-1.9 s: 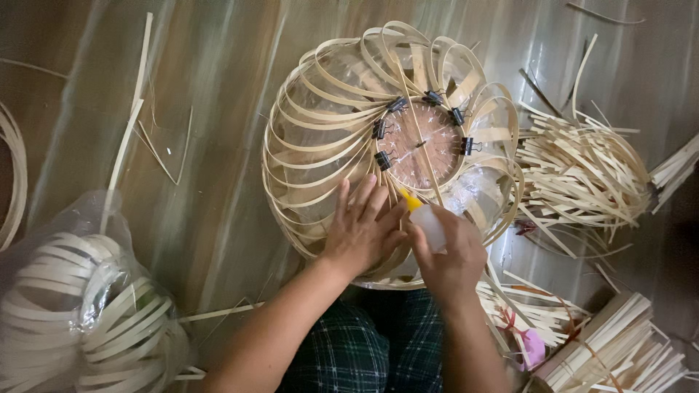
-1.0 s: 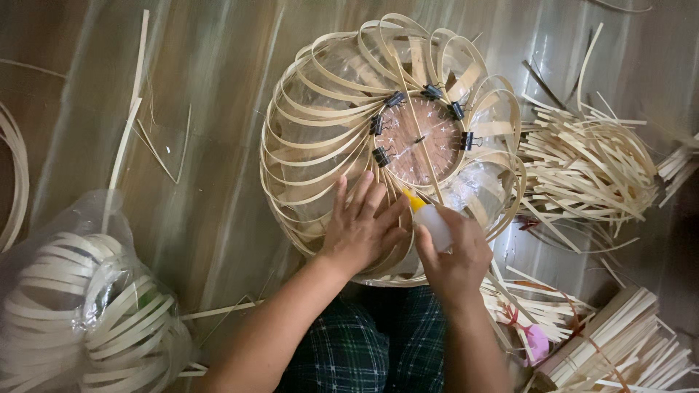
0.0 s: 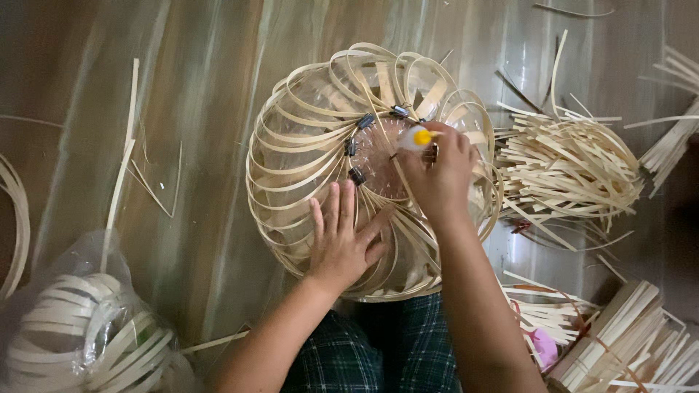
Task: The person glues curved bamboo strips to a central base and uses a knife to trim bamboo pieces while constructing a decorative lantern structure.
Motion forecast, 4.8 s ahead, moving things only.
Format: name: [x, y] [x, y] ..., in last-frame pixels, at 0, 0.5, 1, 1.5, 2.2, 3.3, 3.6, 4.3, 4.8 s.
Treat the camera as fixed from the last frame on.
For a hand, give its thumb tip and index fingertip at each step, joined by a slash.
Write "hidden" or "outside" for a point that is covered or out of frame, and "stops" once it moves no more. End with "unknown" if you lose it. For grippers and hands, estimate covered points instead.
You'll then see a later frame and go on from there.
round bamboo lantern frame on mold: [374, 172] [374, 172] [374, 172] [374, 172] [374, 172] [419, 176] [419, 186] stops
black binder clip: [435, 147] [435, 147] [435, 154] [370, 190] [361, 189] [445, 192] stops
wooden-handled knife: hidden hidden hidden hidden hidden hidden [440, 338] [468, 367] [385, 318]
left hand: [388, 244]/[391, 204] [390, 242]/[389, 202] [389, 244]/[390, 203] [384, 243]/[387, 202] [385, 241]/[384, 204] [388, 247]/[378, 204] [324, 238]/[307, 203] [315, 253]/[311, 230] [401, 340]/[408, 309]
right hand: [405, 153]/[425, 132] [426, 161]/[455, 152] [448, 146]/[453, 155] [383, 194]/[383, 185] [376, 195]/[380, 173] [430, 299]/[426, 282] [439, 345]/[445, 343] [463, 365]/[469, 364] [412, 321]/[423, 308]

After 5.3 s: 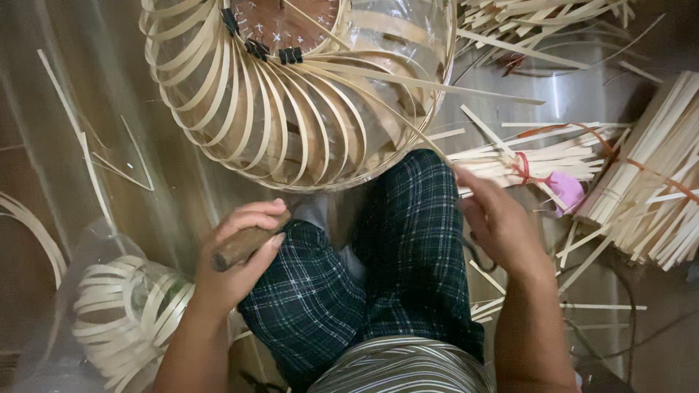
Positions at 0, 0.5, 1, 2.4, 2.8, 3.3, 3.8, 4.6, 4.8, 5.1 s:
wooden-handled knife: [262, 233] [271, 239] [266, 236] [283, 212] [304, 225] [303, 236] [306, 231] [301, 230] [299, 229] [296, 225]
left hand: [280, 241]/[275, 227] [291, 239]/[290, 226] [291, 239]/[287, 228] [303, 217]/[289, 198] [320, 233]/[317, 213] [326, 242]/[324, 223] [327, 237]/[325, 219] [323, 235]/[321, 218] [322, 232]/[319, 216] [319, 231]/[315, 213]
right hand: [457, 211]/[453, 174] [404, 251]/[391, 226] [368, 203]/[370, 195] [347, 183]/[350, 180] [352, 189]/[349, 182] [455, 146]/[459, 136] [467, 143]/[471, 137] [397, 180]/[400, 173] [377, 170]/[382, 166] [371, 173]/[377, 172]

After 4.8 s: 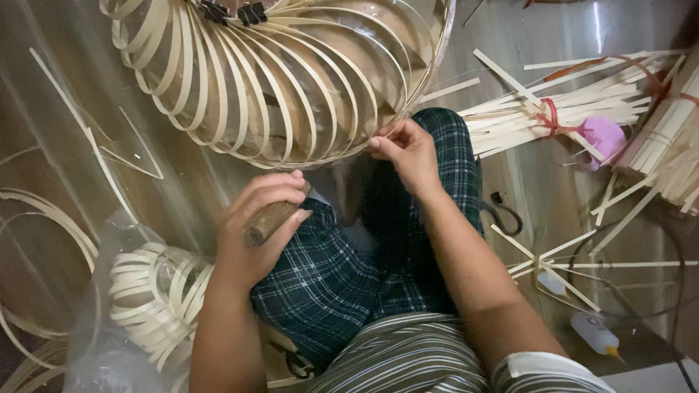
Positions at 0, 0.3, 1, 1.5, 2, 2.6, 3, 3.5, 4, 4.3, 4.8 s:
round bamboo lantern frame on mold: [278, 42] [278, 42] [278, 42] [278, 42] [278, 42] [278, 42] [278, 42] [278, 42] [278, 42] [274, 9] [301, 39]
wooden-handled knife: [282, 211] [280, 207] [281, 203] [292, 198] [293, 196] [314, 203] [322, 203] [506, 130] hidden hidden hidden
left hand: [308, 212]/[299, 195] [305, 211]/[296, 193] [304, 208]/[295, 190] [309, 207]/[302, 188] [309, 205]/[300, 190] [332, 213]/[327, 193] [341, 215]/[339, 193] [271, 183]/[270, 162] [241, 171]/[269, 164] [208, 171]/[226, 165] [164, 133]/[145, 121]
right hand: [376, 139]/[382, 135] [371, 143]/[378, 141] [374, 144]/[380, 141] [372, 145]/[385, 143] [373, 144]/[379, 145] [373, 143]/[381, 145] [383, 160]/[389, 155] [501, 139]/[503, 137] [475, 109]/[476, 107] [421, 73]/[414, 74] [398, 194]/[392, 190]

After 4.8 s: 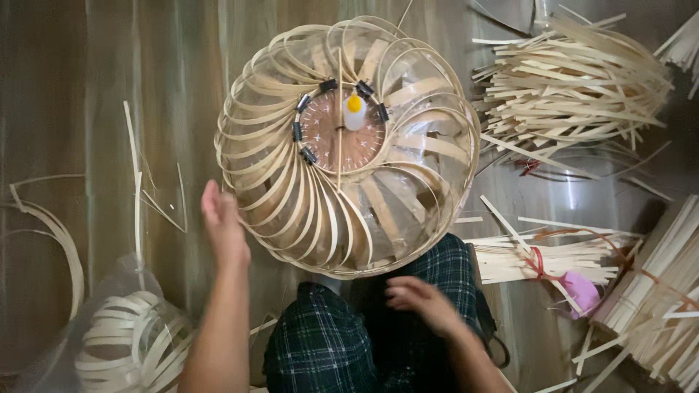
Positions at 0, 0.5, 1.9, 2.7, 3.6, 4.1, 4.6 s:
thin flat bamboo strip: hidden hidden [511, 249] [411, 264] [395, 217] [384, 212] [377, 209]
left hand: [228, 196]/[212, 181] [353, 239]/[348, 202] [354, 235]/[350, 201] [354, 253]/[357, 245] [337, 231]/[334, 205] [346, 231]/[332, 196] [353, 239]/[340, 199]
right hand: [402, 289]/[395, 283] [484, 269]/[495, 257] [506, 254]/[503, 241] [384, 267]/[379, 239] [417, 236]/[416, 226] [393, 214]/[384, 200] [380, 211]/[368, 197]

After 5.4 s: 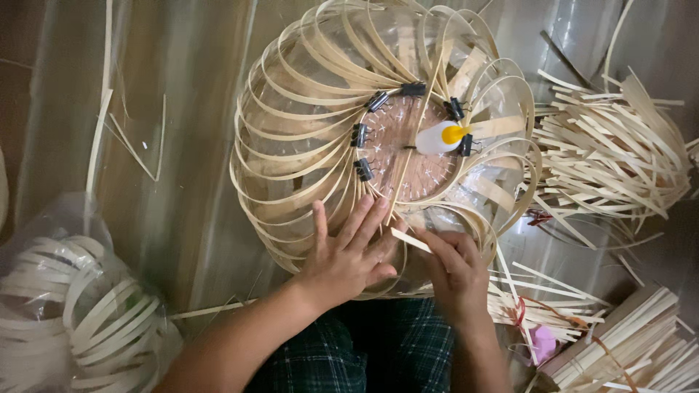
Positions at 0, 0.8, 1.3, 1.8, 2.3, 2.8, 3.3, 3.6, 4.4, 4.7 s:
thin flat bamboo strip: [437, 253] [449, 246] [446, 240] [441, 236] [443, 239] [445, 243] [466, 278] stops
right hand: [427, 253]/[425, 231] [441, 241]/[433, 221] [434, 236]/[428, 215] [432, 229]/[424, 210] [431, 231]/[423, 212] [429, 228]/[425, 210] [581, 287]/[588, 282] [473, 304]/[482, 278] [482, 299]/[486, 296] [476, 303]/[475, 292]

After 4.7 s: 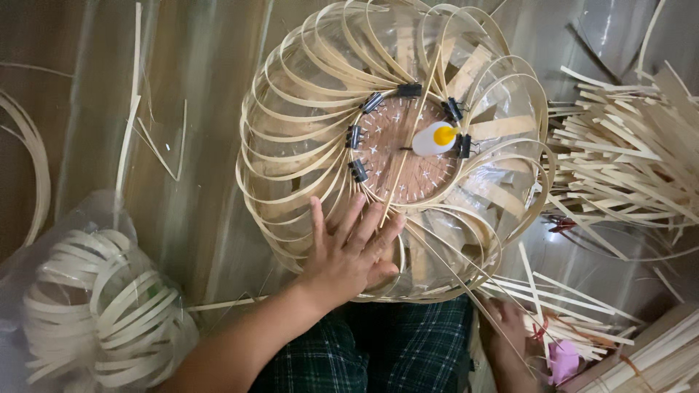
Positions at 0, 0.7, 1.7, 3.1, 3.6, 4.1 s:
thin flat bamboo strip: [459, 281] [461, 289] [485, 288] [439, 253] stops
thin flat bamboo strip: [513, 306] [483, 337] [468, 370] [491, 259] stops
right hand: [482, 309]/[482, 297] [429, 340]/[432, 330] [417, 364]/[412, 342] [452, 230]/[445, 217] [452, 228]/[443, 213] [459, 235]/[451, 226]

